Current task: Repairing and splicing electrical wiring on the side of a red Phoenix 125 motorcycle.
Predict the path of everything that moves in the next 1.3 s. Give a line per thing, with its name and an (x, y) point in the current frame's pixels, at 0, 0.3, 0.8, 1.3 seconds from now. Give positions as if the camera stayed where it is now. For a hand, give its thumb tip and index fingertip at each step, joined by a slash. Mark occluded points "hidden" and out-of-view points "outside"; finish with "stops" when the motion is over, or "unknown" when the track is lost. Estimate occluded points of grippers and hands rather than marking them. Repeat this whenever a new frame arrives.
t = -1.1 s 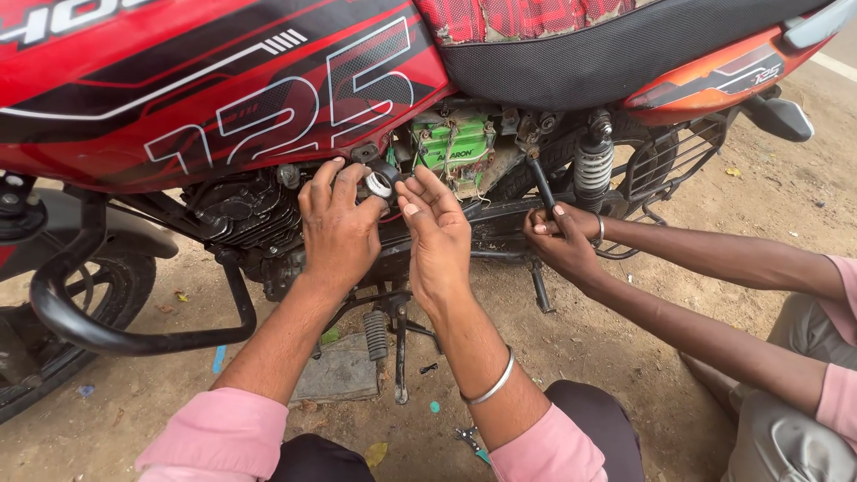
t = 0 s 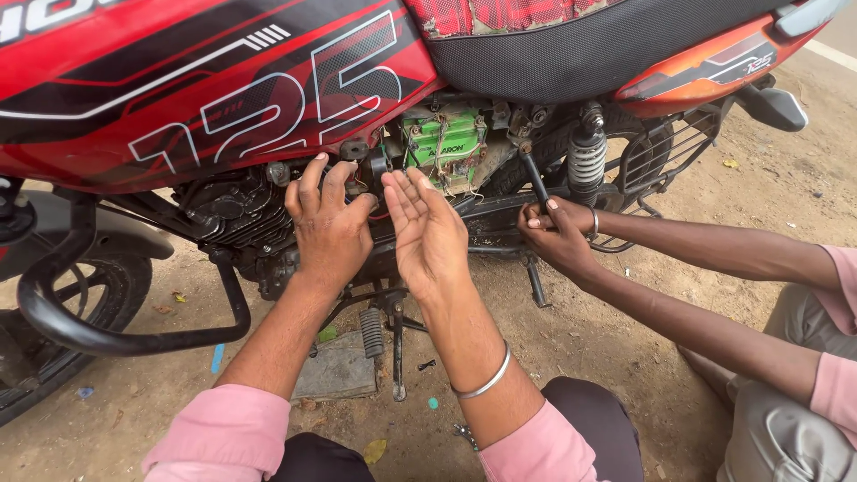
roll of black electrical tape: (367, 195) (375, 184) (373, 207) (388, 223)
left hand: (363, 204)/(368, 209) (366, 204)/(368, 196) (367, 193)/(361, 188) (389, 201)/(387, 200)
right hand: (425, 185)/(406, 176) (396, 217)/(395, 200) (385, 216)/(390, 211) (402, 205)/(390, 221)

